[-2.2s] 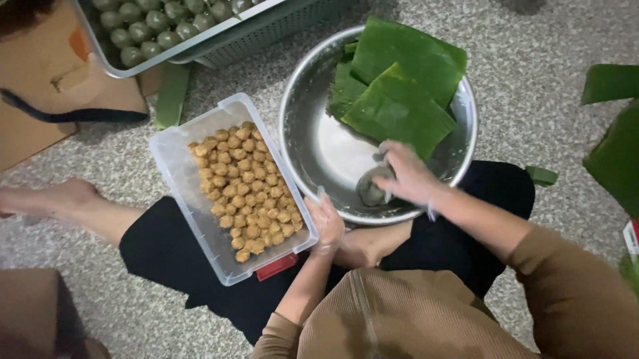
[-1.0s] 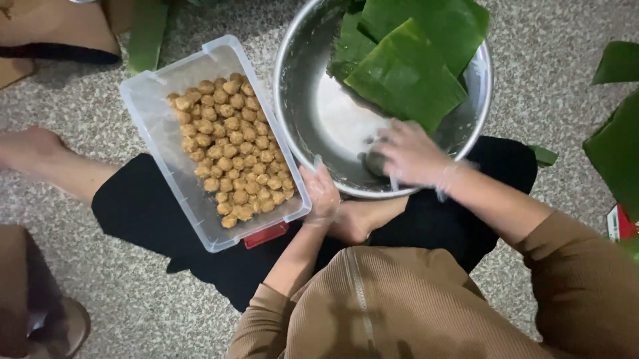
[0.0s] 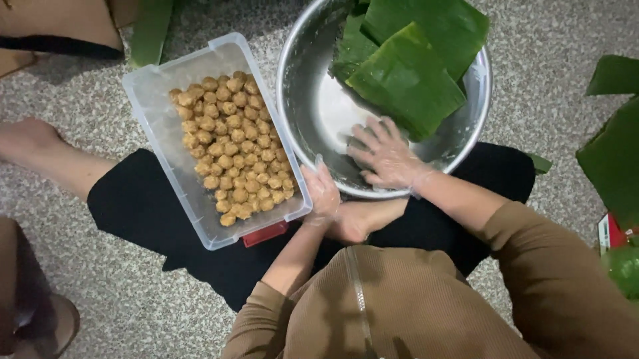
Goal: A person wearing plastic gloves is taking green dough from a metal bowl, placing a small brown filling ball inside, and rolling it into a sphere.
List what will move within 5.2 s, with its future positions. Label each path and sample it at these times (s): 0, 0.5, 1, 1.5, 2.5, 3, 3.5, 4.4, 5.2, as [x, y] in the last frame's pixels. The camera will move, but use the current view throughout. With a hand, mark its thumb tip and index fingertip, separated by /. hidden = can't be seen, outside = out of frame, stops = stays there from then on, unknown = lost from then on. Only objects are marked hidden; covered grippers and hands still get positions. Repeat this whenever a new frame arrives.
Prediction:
large lump of green dough: [365, 160] [362, 141] [369, 171] [336, 157] [332, 143] stops
left hand: [319, 167]/[311, 166] [327, 159]/[323, 156] [320, 178]/[314, 178] [322, 172]/[316, 165] [432, 220]/[421, 179] [441, 211]/[436, 204] [423, 205]/[430, 196] [385, 175]/[380, 181] [392, 196]/[392, 206]
right hand: [365, 174]/[352, 147] [328, 128]/[343, 121] [371, 177]/[371, 151] [324, 157]/[324, 137] [428, 104]/[375, 94] [395, 131]/[358, 83] [434, 106]/[363, 73] [474, 99]/[410, 61] [473, 91]/[414, 56]

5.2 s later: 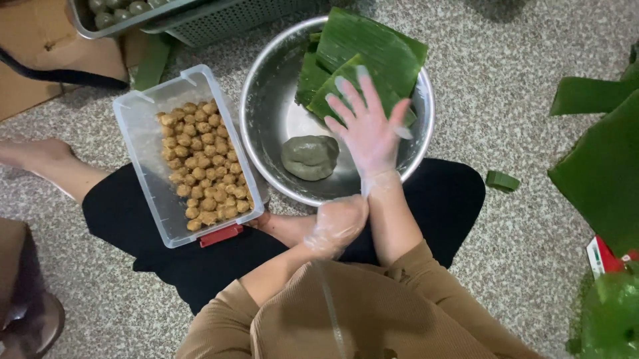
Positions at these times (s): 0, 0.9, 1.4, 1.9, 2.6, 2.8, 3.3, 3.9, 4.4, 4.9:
left hand: [356, 201]/[357, 210] [351, 169]/[344, 171] [351, 188]/[348, 151] [367, 191]/[368, 188] [369, 182]/[350, 179] [351, 189]/[353, 188] [376, 192]/[368, 192] [292, 156]/[282, 120] [330, 192]/[339, 175] [300, 132]/[270, 109]
right hand: [410, 98]/[360, 73] [313, 144]/[325, 128] [308, 153]/[321, 133] [291, 177]/[295, 124] [356, 105]/[339, 102] [359, 104]/[344, 104] [401, 105]/[339, 92] [416, 115]/[347, 88] [309, 230]/[276, 189] [324, 163]/[308, 108]

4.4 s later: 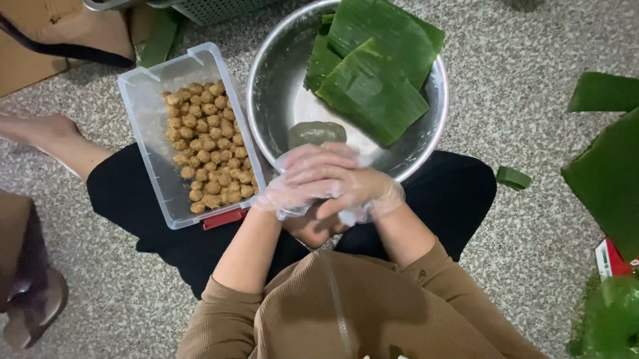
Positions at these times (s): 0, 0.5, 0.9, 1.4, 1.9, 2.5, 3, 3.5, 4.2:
left hand: [335, 185]/[346, 169] [308, 122]/[280, 95] [269, 104]/[271, 97] [330, 127]/[350, 105] [197, 96]/[230, 52] [201, 92]/[230, 63] [307, 100]/[293, 85] [331, 112]/[315, 102] [356, 131]/[352, 120]
right hand: [311, 223]/[281, 179] [332, 155]/[319, 97] [281, 192]/[302, 184] [277, 235]/[282, 227] [272, 196]/[277, 152] [277, 203]/[275, 199] [271, 204]/[268, 155] [290, 173]/[293, 169] [270, 218]/[277, 214]

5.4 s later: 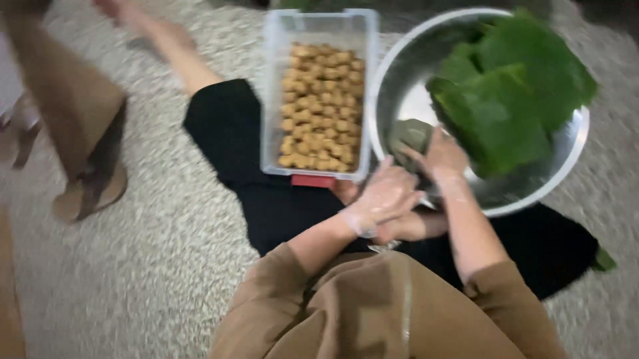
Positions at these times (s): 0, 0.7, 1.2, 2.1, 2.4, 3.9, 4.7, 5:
large lump of green dough: [411, 143] [414, 155] [412, 168] [408, 152] stops
left hand: [421, 194]/[413, 185] [419, 203]/[410, 210] [423, 191]/[421, 168] [441, 152]/[470, 154] [404, 151]/[421, 122] [437, 161]/[446, 151] [416, 185]/[424, 172] [403, 147]/[407, 142]
right hand: [401, 149]/[442, 126] [423, 156]/[444, 150] [434, 171]/[435, 163] [386, 189]/[417, 126] [374, 202]/[394, 144] [426, 167]/[443, 131] [406, 163]/[429, 121] [415, 146]/[409, 136]

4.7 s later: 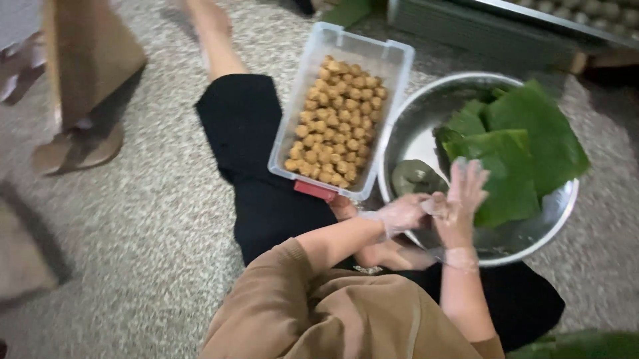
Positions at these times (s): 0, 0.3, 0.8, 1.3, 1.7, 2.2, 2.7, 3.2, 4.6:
small piece of green dough: hidden [434, 189] [388, 138] [304, 113] [347, 123] [419, 177] [426, 199] [424, 201] [425, 204]
small brown filling ball: hidden hidden hidden hidden hidden [423, 176] [425, 195] [427, 198] hidden
left hand: [426, 218]/[435, 208] [432, 179]/[433, 176] [381, 161]/[379, 137] [300, 103]/[308, 95] [351, 123]/[349, 114] [411, 180]/[431, 156] [425, 204]/[433, 165] [426, 202]/[436, 180] [418, 200]/[419, 189]
right hand: [428, 195]/[459, 162] [443, 181]/[440, 171] [371, 136]/[385, 117] [337, 128]/[334, 122] [368, 146]/[370, 135] [420, 181]/[430, 172] [421, 203]/[431, 181] [404, 209]/[441, 180] [409, 206]/[430, 190]

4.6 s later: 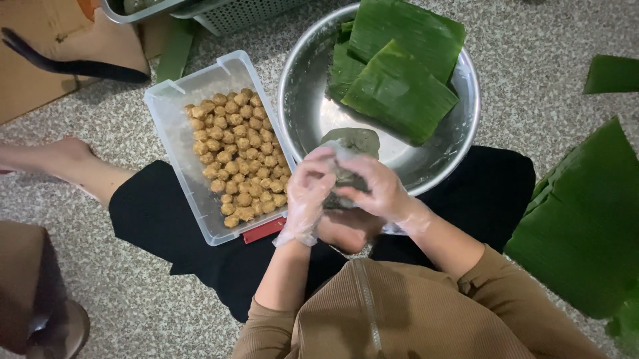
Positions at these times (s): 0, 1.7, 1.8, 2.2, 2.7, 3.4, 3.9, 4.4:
small piece of green dough: [342, 175] hidden hidden hidden hidden [382, 141] [335, 99] hidden
left hand: [336, 176]/[329, 167] [325, 177]/[338, 163] [304, 183]/[310, 164] [326, 166]/[332, 145] [352, 192]/[348, 161] [283, 155]/[308, 140] [259, 157]/[270, 145] [253, 152]/[261, 142]
right hand: [332, 188]/[335, 162] [321, 169]/[332, 121] [315, 190]/[320, 150] [304, 221]/[302, 164] [317, 169]/[317, 131] [393, 132]/[372, 125] [333, 87]/[322, 93] [225, 39]/[208, 4]

